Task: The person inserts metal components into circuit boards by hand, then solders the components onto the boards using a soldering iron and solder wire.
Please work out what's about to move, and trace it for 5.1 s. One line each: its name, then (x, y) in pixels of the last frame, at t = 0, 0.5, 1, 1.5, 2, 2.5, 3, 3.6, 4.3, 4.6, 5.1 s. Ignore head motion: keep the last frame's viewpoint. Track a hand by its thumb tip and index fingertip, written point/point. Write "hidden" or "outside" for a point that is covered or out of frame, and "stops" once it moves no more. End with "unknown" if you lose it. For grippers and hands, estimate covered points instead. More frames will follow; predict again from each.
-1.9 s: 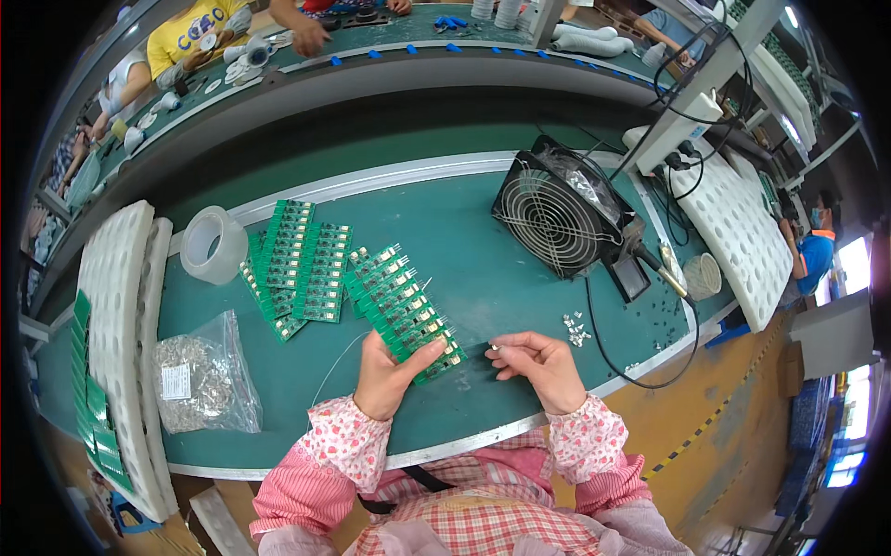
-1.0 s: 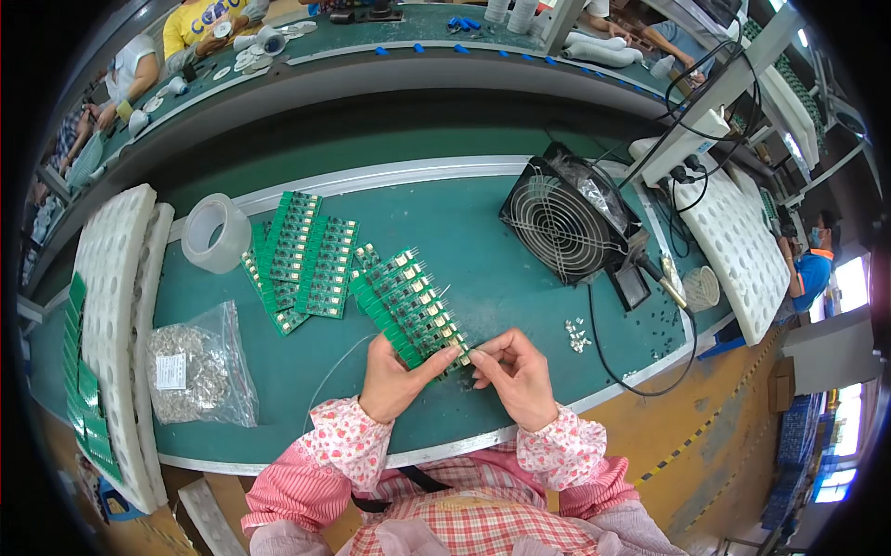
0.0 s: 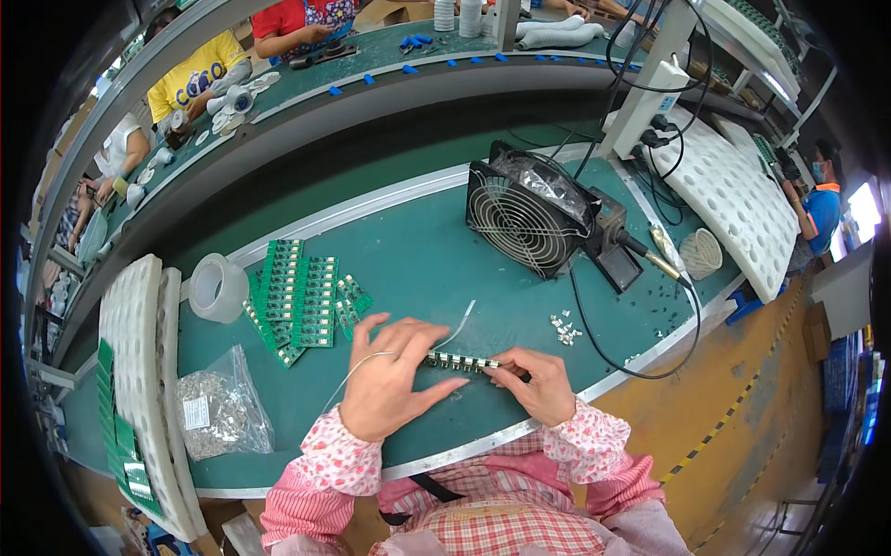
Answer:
soldering iron: (645, 252) (645, 252) (651, 253) (633, 356) (584, 400) (583, 403) (582, 404) (562, 387) (565, 390) (571, 387) (524, 378)
solder wire: (386, 353) (392, 359) (403, 370) (406, 384) (406, 387) (406, 387) (406, 387) (407, 386) (409, 387) (408, 379) (396, 355)
left hand: (454, 381)/(441, 331) (456, 379)/(446, 356) (454, 382)/(446, 362) (454, 393)/(452, 375) (452, 393)/(449, 373) (452, 394)/(451, 373) (452, 395)/(450, 374) (454, 393)/(449, 377) (450, 396)/(452, 373) (458, 386)/(449, 375) (450, 380)/(440, 360)
right hand: (491, 371)/(491, 364) (492, 383)/(490, 365) (657, 243)/(644, 234) (626, 347)/(636, 335) (575, 395)/(584, 388) (577, 398)/(585, 391) (576, 403)/(583, 394) (550, 380)/(557, 380) (552, 380)/(561, 382) (557, 380)/(561, 374) (497, 379)/(505, 365)

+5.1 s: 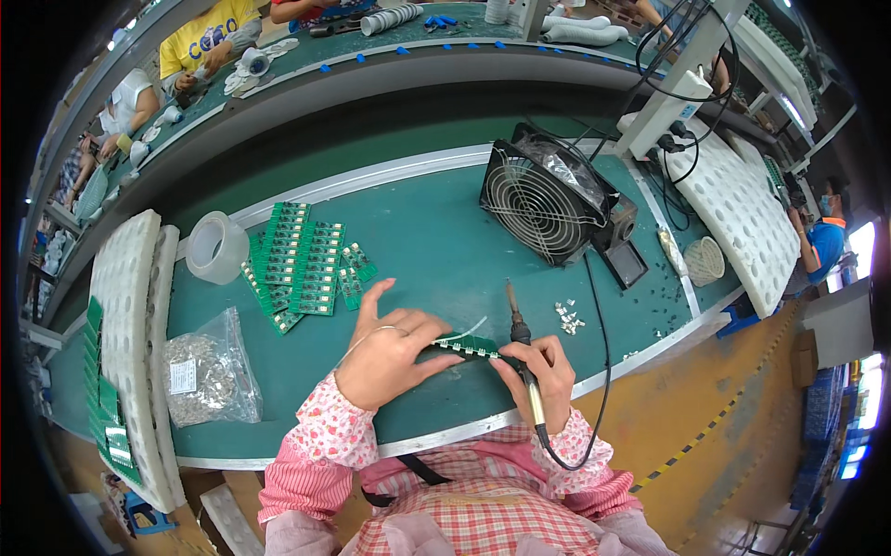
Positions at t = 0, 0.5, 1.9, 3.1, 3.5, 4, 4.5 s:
green circuit board strip: (450, 343) (443, 339) (443, 345) hidden (441, 343) (447, 342) (437, 329)
soldering iron: (526, 361) (527, 360) (546, 387) (540, 364) (547, 358) (535, 365) (530, 358)
solder wire: (397, 328) (375, 324) (378, 336) hidden (377, 339) (378, 330) (359, 305)
left hand: (450, 358)/(441, 337) (435, 355)/(426, 327) (436, 357)/(425, 341) unknown
right hand: (497, 362)/(507, 348) (498, 363)/(508, 350) (524, 382)/(536, 370) (523, 349)/(533, 353) (538, 341)/(539, 347) (509, 365)/(518, 348) (504, 349)/(513, 341)

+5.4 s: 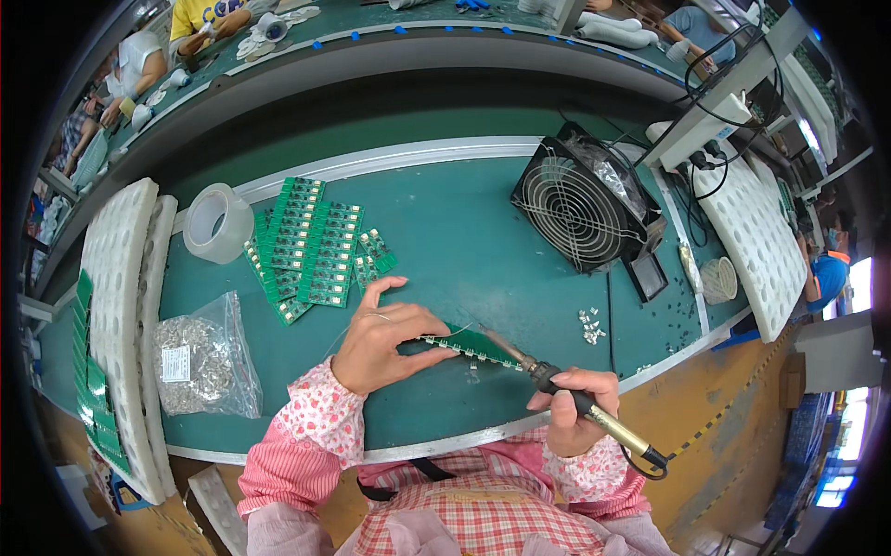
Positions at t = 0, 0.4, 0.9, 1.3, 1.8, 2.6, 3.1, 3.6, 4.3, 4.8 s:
green circuit board strip: (462, 342) (459, 341) (461, 342) (462, 343) (461, 343) (462, 335) (461, 333) (456, 335) (459, 370) (437, 354)
soldering iron: (574, 398) (565, 397) (563, 363) (563, 363) (561, 367) (557, 363) (558, 363) (550, 364) (527, 387) (596, 431)
solder wire: (384, 316) (384, 320) (383, 326) (384, 325) (383, 328) (378, 304) (370, 300) (363, 300) (412, 346) (412, 361)
left hand: (445, 351)/(442, 334) (448, 354)/(443, 337) (447, 357)/(441, 340) (445, 361)/(443, 340) (444, 362)/(443, 341) (444, 343)/(440, 313) (436, 338)/(433, 313) (428, 333)/(422, 312) (469, 373)/(462, 363) (466, 382)/(464, 373)
right hand: (552, 389)/(562, 372) (538, 396)/(550, 379) (551, 351)/(554, 352) (548, 350)/(553, 351) (543, 354)/(548, 354) (526, 361)/(537, 353) (526, 364)/(539, 351) (516, 359)/(531, 348) (499, 385)/(508, 371) (602, 427)/(599, 418)

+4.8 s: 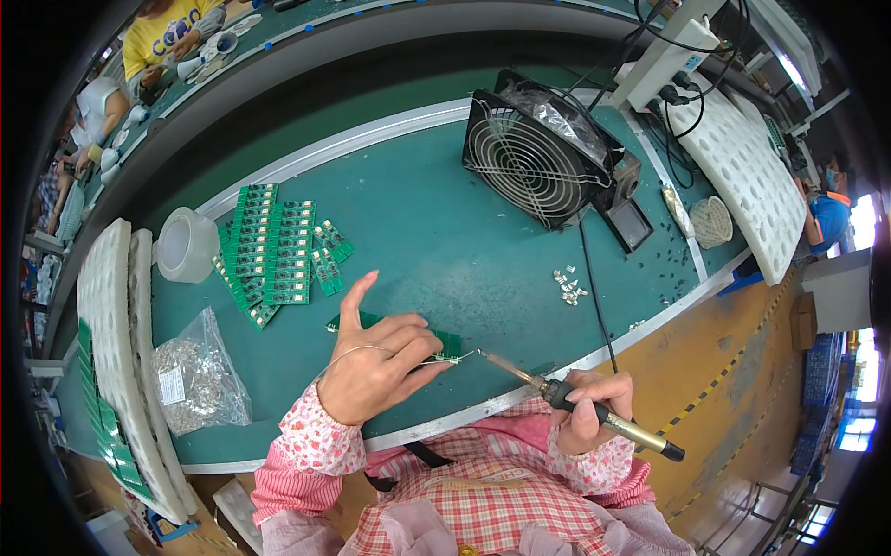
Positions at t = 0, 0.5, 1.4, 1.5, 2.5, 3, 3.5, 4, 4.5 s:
green circuit board strip: (404, 336) (403, 336) (400, 335) (400, 335) (400, 334) (419, 330) (410, 310) stops
soldering iron: (581, 404) (573, 411) (562, 359) (562, 359) (573, 360) (583, 367) (694, 249) (653, 205) (653, 205)
solder wire: (379, 347) (377, 349) (379, 363) (379, 363) (381, 354) (382, 306) (344, 278) (351, 273) (352, 267)
left hand: (440, 362)/(433, 353) (441, 365)/(433, 352) (440, 372)/(432, 360) (439, 371)/(433, 359) (436, 366)/(436, 356) (440, 337)/(434, 322) (410, 320)/(406, 294) (410, 313)/(404, 288) (412, 308)/(412, 281)
right hand: (585, 400)/(584, 389) (567, 411)/(574, 397) (559, 339)/(555, 352) (559, 339)/(555, 354) (577, 341)/(568, 347) (571, 355)/(571, 347) (695, 232)/(691, 232) (618, 244)/(615, 229) (466, 358)/(462, 352)

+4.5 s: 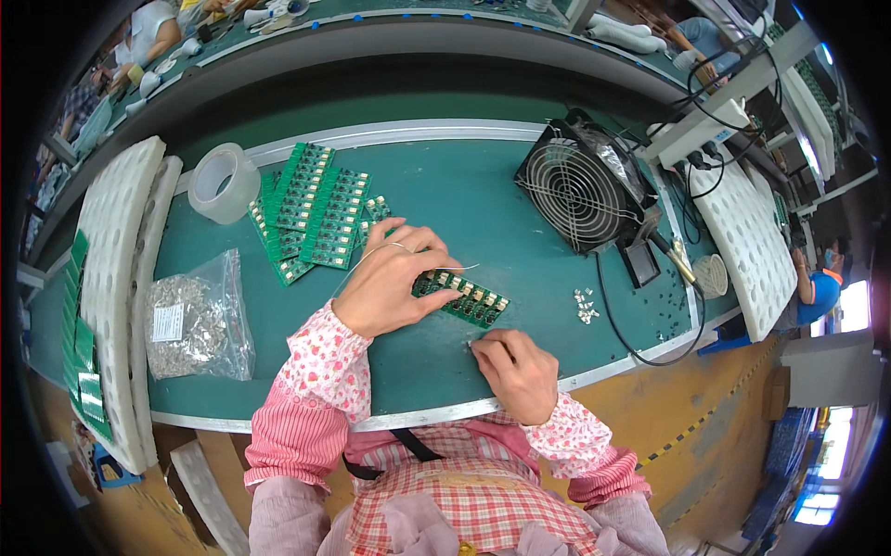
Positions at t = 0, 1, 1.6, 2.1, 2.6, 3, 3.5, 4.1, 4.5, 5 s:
green circuit board strip: (451, 293) (443, 298) (451, 302) (474, 296) (481, 308) (468, 324) (466, 327) (449, 326) stops
soldering iron: (665, 249) (665, 249) (665, 249) (665, 249) (665, 249) (665, 249) (665, 249) (680, 259) (596, 415) (577, 432)
solder wire: (398, 245) (386, 247) (400, 255) (420, 255) (428, 263) (415, 286) (406, 294) (396, 332) (388, 337) (390, 336)
small metal connector: (471, 343) (518, 342) (481, 307) (486, 291) hidden hidden hidden hidden hidden hidden
left hand: (447, 296)/(453, 270) (443, 302)/(445, 285) (453, 306)/(450, 290) (470, 305)/(469, 283) (483, 317)/(478, 297) (472, 330)/(465, 320) (467, 331)/(459, 322) (456, 344)/(453, 336) stops
right hand: (482, 353)/(482, 346) (530, 351)/(533, 343) (492, 314)/(499, 307) (497, 291)/(510, 284) (510, 309)/(510, 300) (526, 330)/(532, 312) (524, 349)/(537, 329) (688, 254)/(677, 241) (595, 411)/(607, 398) (557, 444)/(569, 424)

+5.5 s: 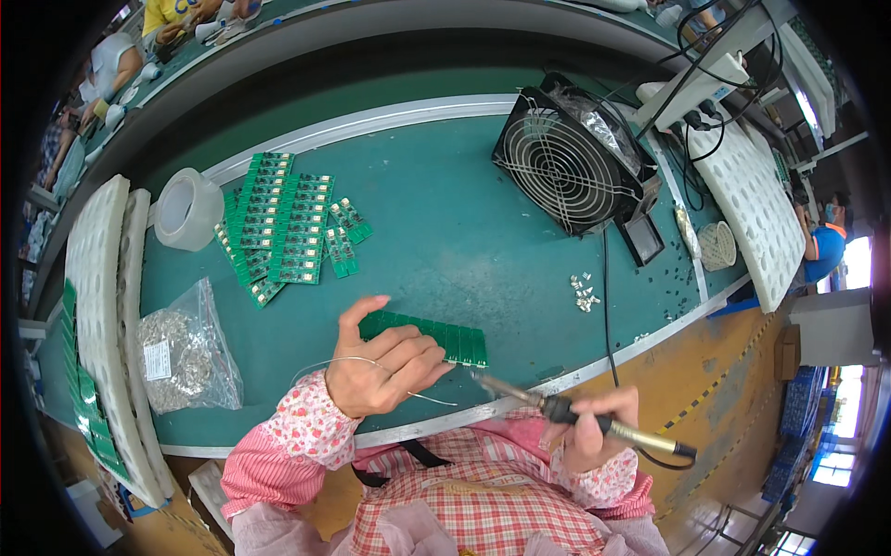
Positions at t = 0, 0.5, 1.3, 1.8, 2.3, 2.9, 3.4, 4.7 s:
soldering iron: (582, 416) (563, 377) (565, 387) (530, 351) (529, 347) (559, 426) (548, 445) (550, 379)
solder wire: (366, 360) (365, 369) (370, 334) (374, 309) (365, 303) (356, 332) (358, 333) hidden
right hand: (571, 419)/(579, 404) (558, 365)/(561, 364) (546, 379)/(551, 366) (491, 347)/(502, 333) (493, 347)/(503, 333) (540, 424)/(554, 409) (534, 448)/(538, 433) (538, 364)/(548, 365)

